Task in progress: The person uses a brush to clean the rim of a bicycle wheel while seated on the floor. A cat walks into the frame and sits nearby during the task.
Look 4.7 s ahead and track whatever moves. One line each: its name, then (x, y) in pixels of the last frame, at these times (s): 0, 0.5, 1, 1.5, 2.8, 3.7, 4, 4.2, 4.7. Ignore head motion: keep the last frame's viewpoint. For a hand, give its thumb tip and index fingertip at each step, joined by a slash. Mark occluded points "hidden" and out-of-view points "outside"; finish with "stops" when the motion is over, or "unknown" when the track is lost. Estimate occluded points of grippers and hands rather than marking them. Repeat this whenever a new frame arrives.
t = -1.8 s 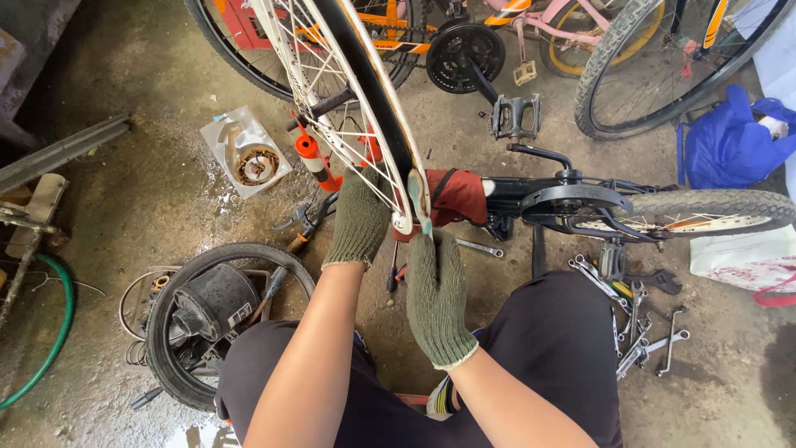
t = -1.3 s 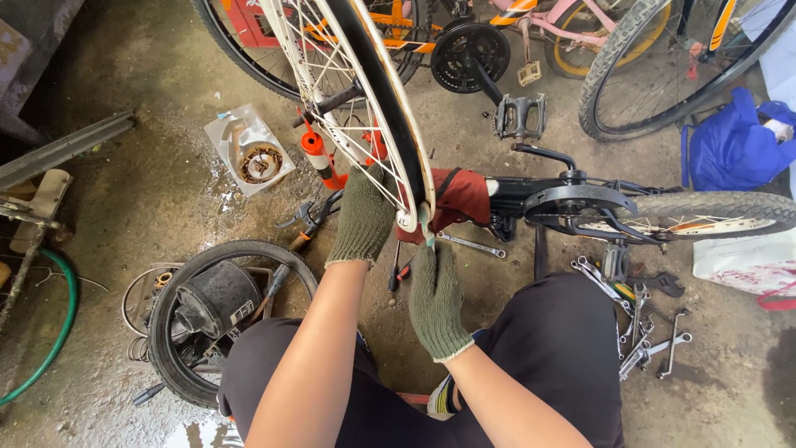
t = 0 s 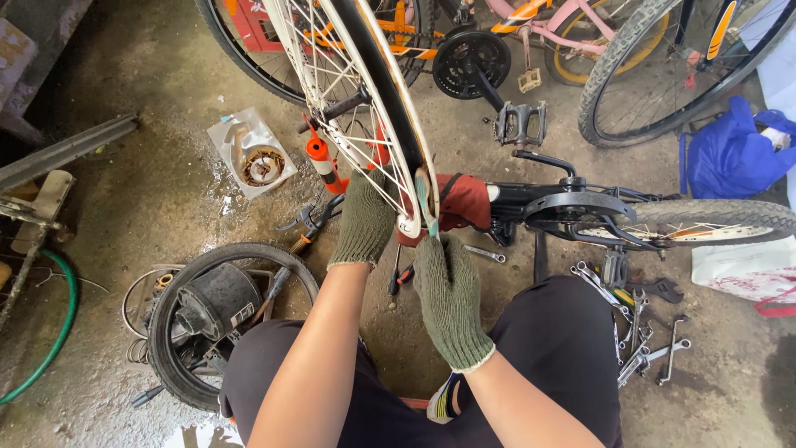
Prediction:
teal and white toothbrush: (432, 224) (436, 213) (434, 231) (436, 255) (434, 236) (441, 204) (448, 252) (450, 230) (447, 251)
left hand: (394, 182)/(396, 170) (392, 184)/(393, 177) (390, 182)/(391, 169) (389, 182)/(389, 168) (410, 184)/(369, 161) (412, 177)/(418, 178) (405, 186)/(415, 174) (408, 182)/(414, 168) (408, 185)/(413, 167)
right hand: (428, 247)/(419, 262) (433, 241)/(426, 252) (431, 260)/(420, 264) (431, 277)/(424, 284) (431, 261)/(418, 272) (439, 236)/(430, 238) (444, 277)/(437, 283) (445, 255)/(438, 260) (440, 275)/(435, 286)

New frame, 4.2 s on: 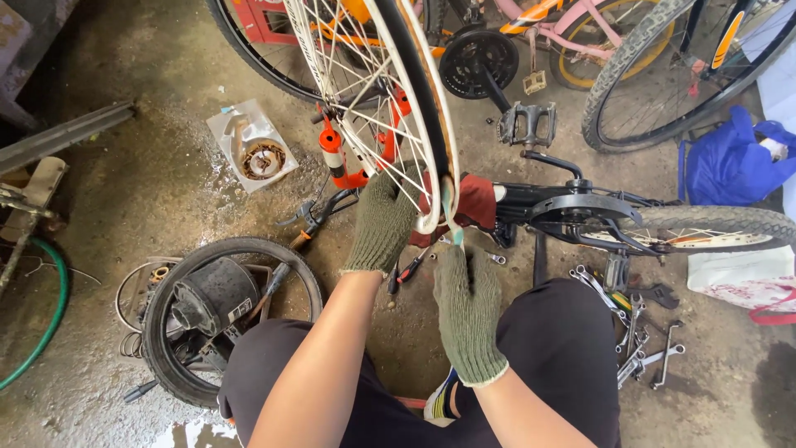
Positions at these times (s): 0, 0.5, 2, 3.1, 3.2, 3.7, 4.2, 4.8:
teal and white toothbrush: (455, 231) (451, 252) (456, 193) (448, 238) (449, 250) (444, 238) (454, 207) (430, 202)
white spoked bicycle wheel without tire: (371, 93) (370, 99) (363, 97) (365, 102) (364, 104) (360, 103) stops
left hand: (414, 183)/(419, 169) (414, 185)/(418, 168) (409, 172)/(404, 177) (410, 182)/(404, 183) (408, 182)/(403, 186) (405, 183)/(400, 185) (401, 182)/(408, 186) (406, 174)/(398, 196)
right hand: (450, 257)/(442, 261) (443, 277)/(438, 287) (451, 223)/(441, 237) (444, 264)/(435, 275) (446, 276)/(436, 286) (443, 266)/(432, 269) (452, 238)/(441, 250) (430, 236)/(418, 239)

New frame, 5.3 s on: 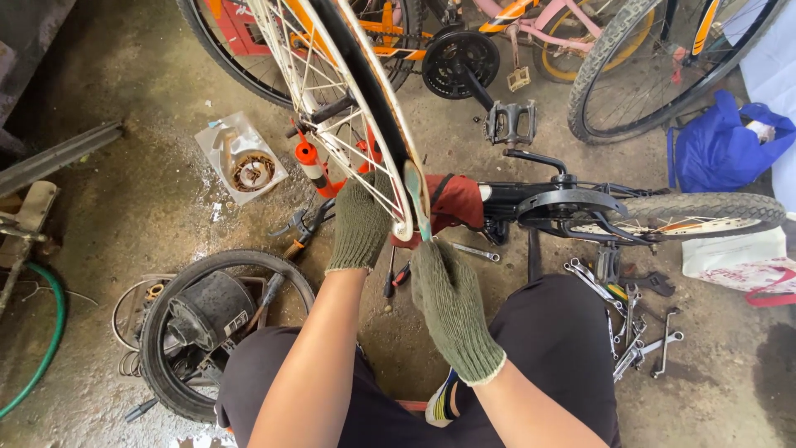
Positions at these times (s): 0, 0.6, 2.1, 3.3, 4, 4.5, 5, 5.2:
teal and white toothbrush: (423, 223) (431, 241) (428, 216) (432, 250) (437, 247) (436, 255) (418, 221) (432, 249)
right hand: (424, 257)/(414, 263) (430, 260)/(419, 279) (429, 242)/(420, 256) (432, 272)/(423, 284) (435, 273)/(428, 280) (435, 278)/(428, 290) (420, 249)/(414, 271) (430, 271)/(425, 292)

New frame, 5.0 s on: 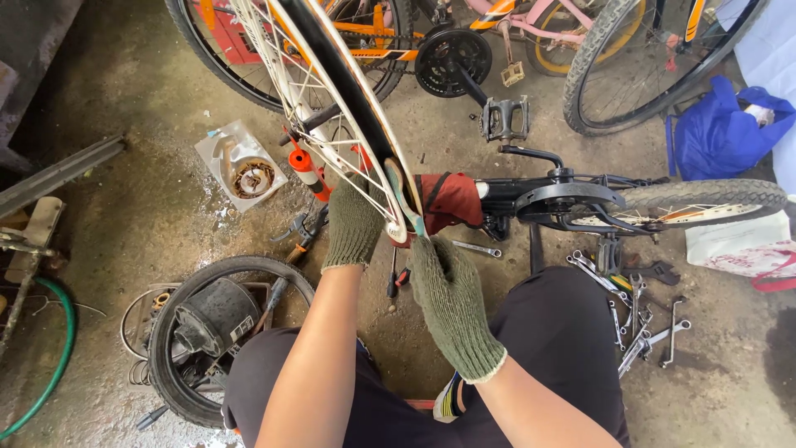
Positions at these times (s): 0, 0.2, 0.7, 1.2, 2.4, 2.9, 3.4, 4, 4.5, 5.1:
teal and white toothbrush: (415, 220) (431, 247) (418, 214) (424, 223) (432, 245) (438, 249) (445, 182) (444, 247) (438, 248) (437, 225)
white spoked bicycle wheel without tire: (330, 115) (334, 115) (335, 109) (335, 108) (337, 110) (346, 115) (345, 109) (344, 109) (343, 109) (349, 105)
left hand: (388, 175)/(375, 184) (386, 182)/(377, 188) (389, 178)/(379, 182) (391, 174)/(379, 184) (388, 177)/(380, 179) (386, 173)/(383, 171) (388, 169)/(382, 168) (382, 190)/(380, 183) (357, 188)/(373, 170) (390, 188)/(389, 179)
right hand: (418, 248)/(413, 270) (429, 270)/(425, 291) (420, 241)/(411, 259) (424, 247)/(419, 265) (430, 264)/(423, 281) (432, 271)/(433, 284) (443, 211)/(426, 253) (444, 272)/(433, 278) (437, 277)/(423, 275) (441, 257)/(433, 267)

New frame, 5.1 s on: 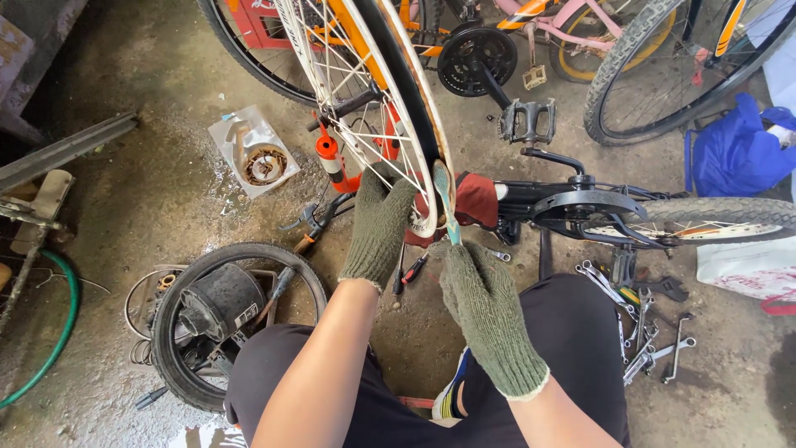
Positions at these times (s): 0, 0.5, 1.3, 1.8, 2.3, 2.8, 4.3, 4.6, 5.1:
teal and white toothbrush: (451, 225) (454, 230) (445, 218) (449, 219) (456, 246) (456, 238) (448, 245) (435, 192) (449, 243)
left hand: (405, 185)/(404, 175) (407, 175)/(405, 175) (402, 185)/(410, 168) (409, 169)/(410, 176) (408, 172)/(401, 169) (407, 183)/(410, 173) (414, 174)/(392, 160) (404, 175)/(389, 156) (395, 172)/(393, 178)
right hand: (454, 258)/(446, 267) (452, 258)/(442, 268) (441, 246)/(429, 253) (446, 247)/(436, 258) (454, 268)/(449, 279) (454, 263)/(447, 263) (448, 268)/(437, 288) (437, 224)/(419, 241) (446, 269)/(439, 288)

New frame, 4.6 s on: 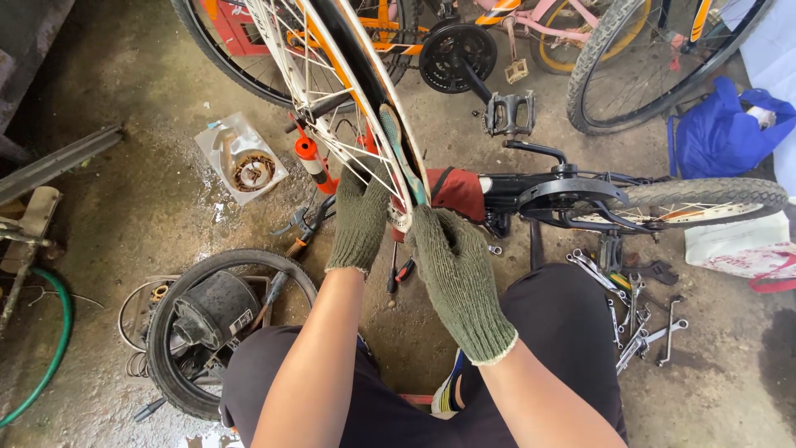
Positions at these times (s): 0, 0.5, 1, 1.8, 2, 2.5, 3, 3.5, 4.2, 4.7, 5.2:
teal and white toothbrush: (415, 185) (434, 237) (437, 229) (434, 235) (432, 236) (435, 239) (415, 198) (419, 249) (418, 255) (418, 255) (411, 247)
left hand: (389, 171)/(373, 153) (378, 169)/(377, 175) (386, 160)/(376, 164) (379, 169)/(376, 176) (378, 168)/(377, 171) (379, 169)/(376, 176) (380, 168)/(376, 174) (380, 169)/(377, 175) (379, 178)/(367, 169) (384, 171)/(365, 161) (377, 171)/(368, 157)
right hand: (419, 217)/(402, 236) (431, 262)/(426, 282) (435, 256)/(427, 271) (430, 262)/(423, 280) (434, 261)/(418, 284) (431, 268)/(428, 280) (417, 229)/(401, 242) (423, 267)/(422, 292) (426, 264)/(419, 298) (424, 258)/(418, 265) (412, 241)/(419, 269)

